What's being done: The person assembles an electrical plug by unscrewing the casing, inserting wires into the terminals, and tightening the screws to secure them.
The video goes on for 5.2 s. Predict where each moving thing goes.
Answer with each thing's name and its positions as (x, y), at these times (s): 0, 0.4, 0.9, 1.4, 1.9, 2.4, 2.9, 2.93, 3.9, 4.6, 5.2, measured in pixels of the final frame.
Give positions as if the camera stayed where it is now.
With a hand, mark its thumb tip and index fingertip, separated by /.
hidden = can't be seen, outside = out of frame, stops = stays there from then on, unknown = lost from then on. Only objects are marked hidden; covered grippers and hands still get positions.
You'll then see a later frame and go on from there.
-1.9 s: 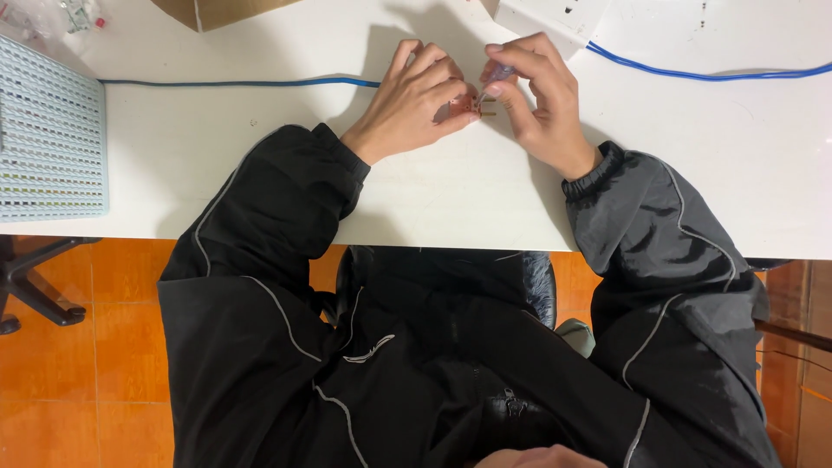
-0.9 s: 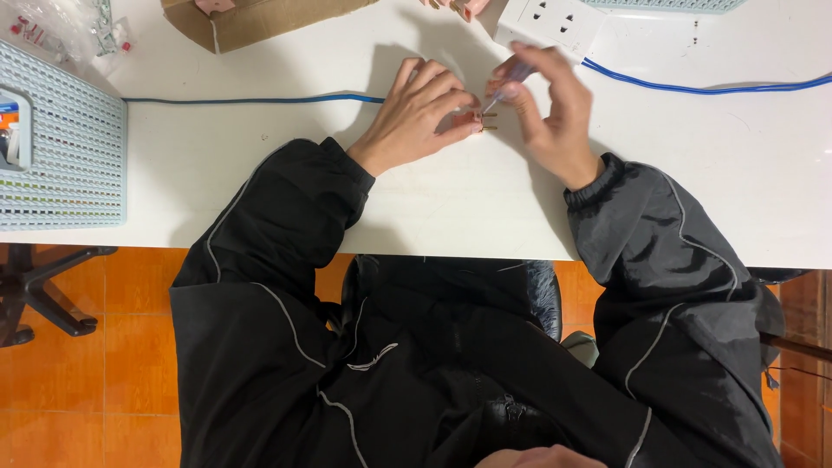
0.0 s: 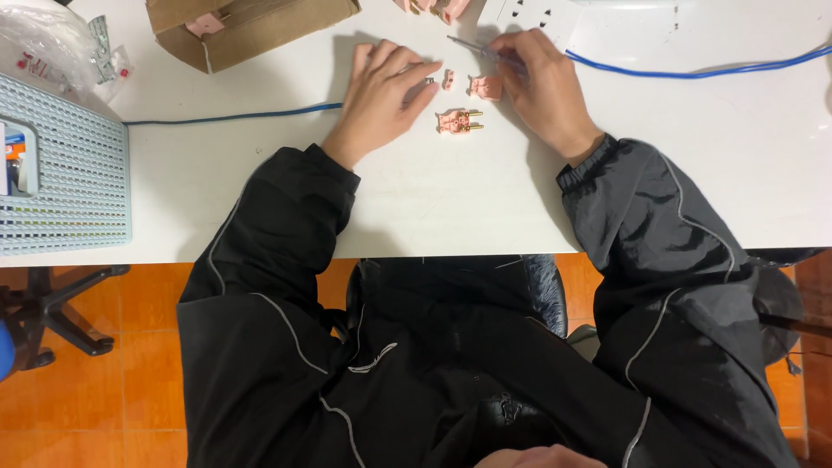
left hand: (438, 86)/(441, 65) (378, 93)/(356, 111) (389, 78)/(367, 106) (415, 85)/(398, 104) (430, 102)/(412, 117) (436, 107)/(416, 125) (447, 137)/(425, 116) (447, 135)/(426, 117) (446, 126)/(424, 119) (444, 127)/(424, 117) (432, 113)/(429, 118)
right hand: (505, 65)/(494, 50) (498, 66)/(491, 57) (478, 96)/(482, 76) (460, 86)/(460, 65) (448, 106)/(451, 89) (451, 107)/(456, 98) (463, 136)/(467, 105) (463, 135)/(466, 105) (475, 114)/(475, 104) (473, 117)/(471, 105) (456, 122)/(459, 109)

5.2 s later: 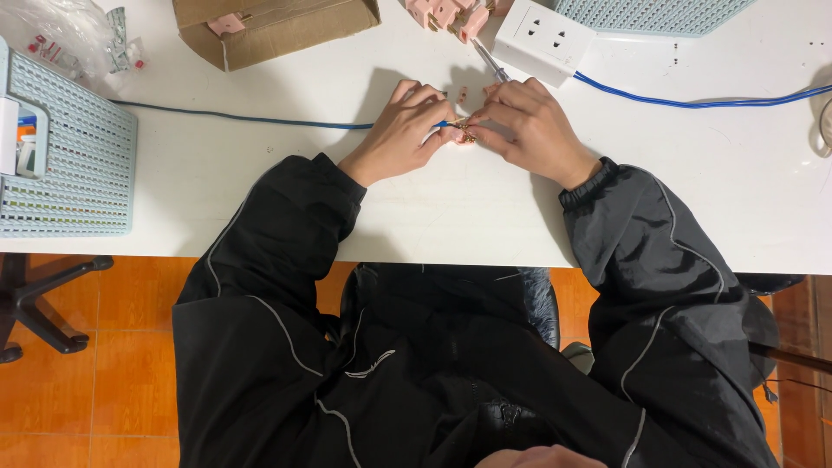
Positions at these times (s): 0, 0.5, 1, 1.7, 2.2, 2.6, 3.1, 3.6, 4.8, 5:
left hand: (447, 124)/(444, 129) (442, 123)/(444, 125) (443, 118)/(436, 122) (453, 125)/(442, 122) (437, 95)/(419, 117) (443, 100)/(430, 117) (452, 108)/(434, 120) (451, 109)/(435, 121) (450, 110)/(420, 128) (450, 109)/(419, 129)
right hand: (469, 134)/(472, 122) (468, 131)/(463, 122) (468, 128)/(461, 117) (460, 136)/(462, 120) (478, 109)/(477, 102) stops

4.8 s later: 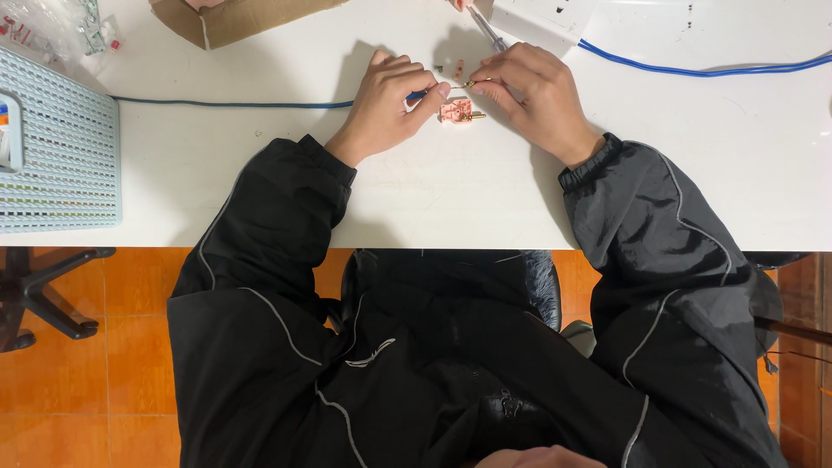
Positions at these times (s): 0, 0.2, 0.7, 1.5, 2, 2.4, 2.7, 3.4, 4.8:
brass plug pin: (474, 83) (472, 85) (466, 91) (467, 92) (469, 91) (469, 96) (469, 95) (468, 97) (469, 105)
left hand: (446, 86)/(415, 107) (446, 86)/(413, 108) (445, 89)/(418, 112) (445, 86)/(436, 113) (462, 122)/(443, 91) (454, 127)/(449, 96) (446, 117)/(446, 98) (441, 120)/(449, 90) (447, 105)/(453, 110)
right hand: (475, 85)/(473, 78) (474, 86)/(472, 81) (471, 94)/(469, 86) (466, 99)/(468, 91) (465, 95)/(467, 87) (466, 104)/(467, 94) (465, 103)/(466, 91) (466, 101)/(468, 91) (468, 105)/(471, 98)

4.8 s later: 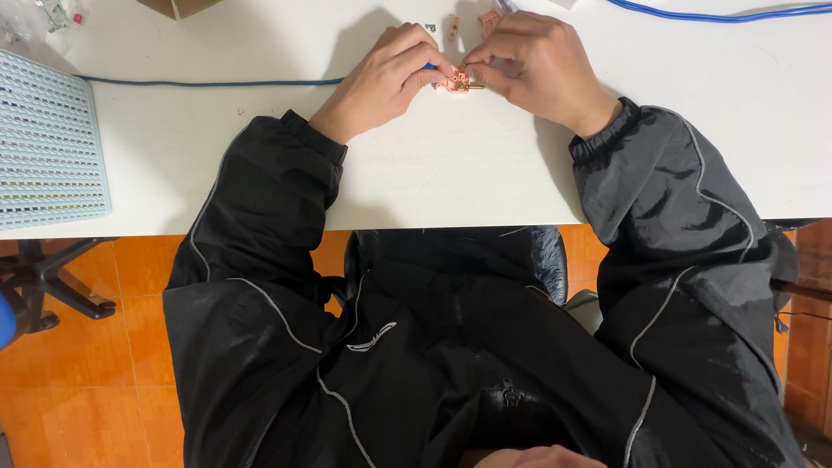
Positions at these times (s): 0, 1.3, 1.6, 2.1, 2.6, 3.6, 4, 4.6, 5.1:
clear-handled screwdriver: (506, 5) (506, 5) (506, 5) (513, 20) (510, 17) (506, 10) outside outside (501, 15)
left hand: (442, 72)/(448, 78) (451, 90)/(460, 73) (449, 91)/(458, 77) (446, 93)/(451, 66) (444, 89)/(444, 75) (448, 90)/(459, 77) stops
right hand: (464, 71)/(468, 63) (474, 73)/(470, 68) (481, 71)/(472, 72) (513, 18)/(546, 32) (523, 18)/(536, 17) (535, 22)/(538, 22) outside outside outside

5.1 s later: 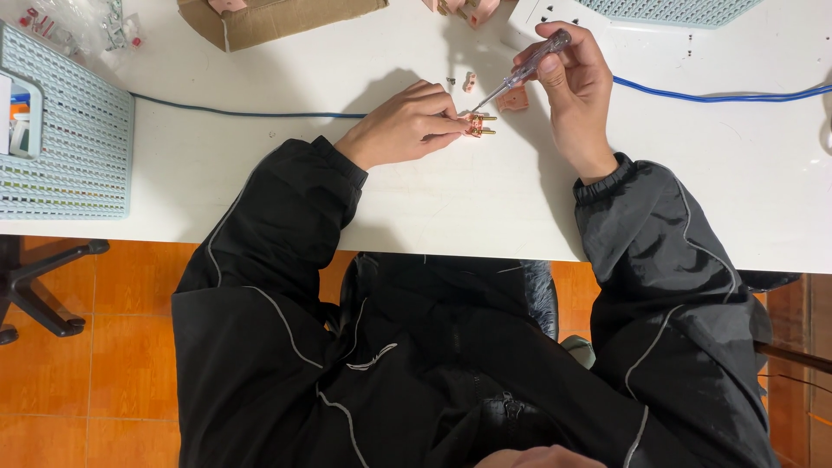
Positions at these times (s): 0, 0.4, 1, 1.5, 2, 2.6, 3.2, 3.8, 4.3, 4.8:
clear-handled screwdriver: (526, 68) (525, 67) (530, 66) (516, 79) (511, 84) (493, 86) stops
right hand: (546, 57)/(539, 32) (546, 55)/(539, 27) (550, 57)/(547, 18) (535, 79)/(525, 61) (521, 89)/(509, 58) (486, 86)/(488, 60) (501, 81)/(492, 49) (481, 91)/(485, 60) (491, 85)/(491, 54) (486, 90)/(488, 59)

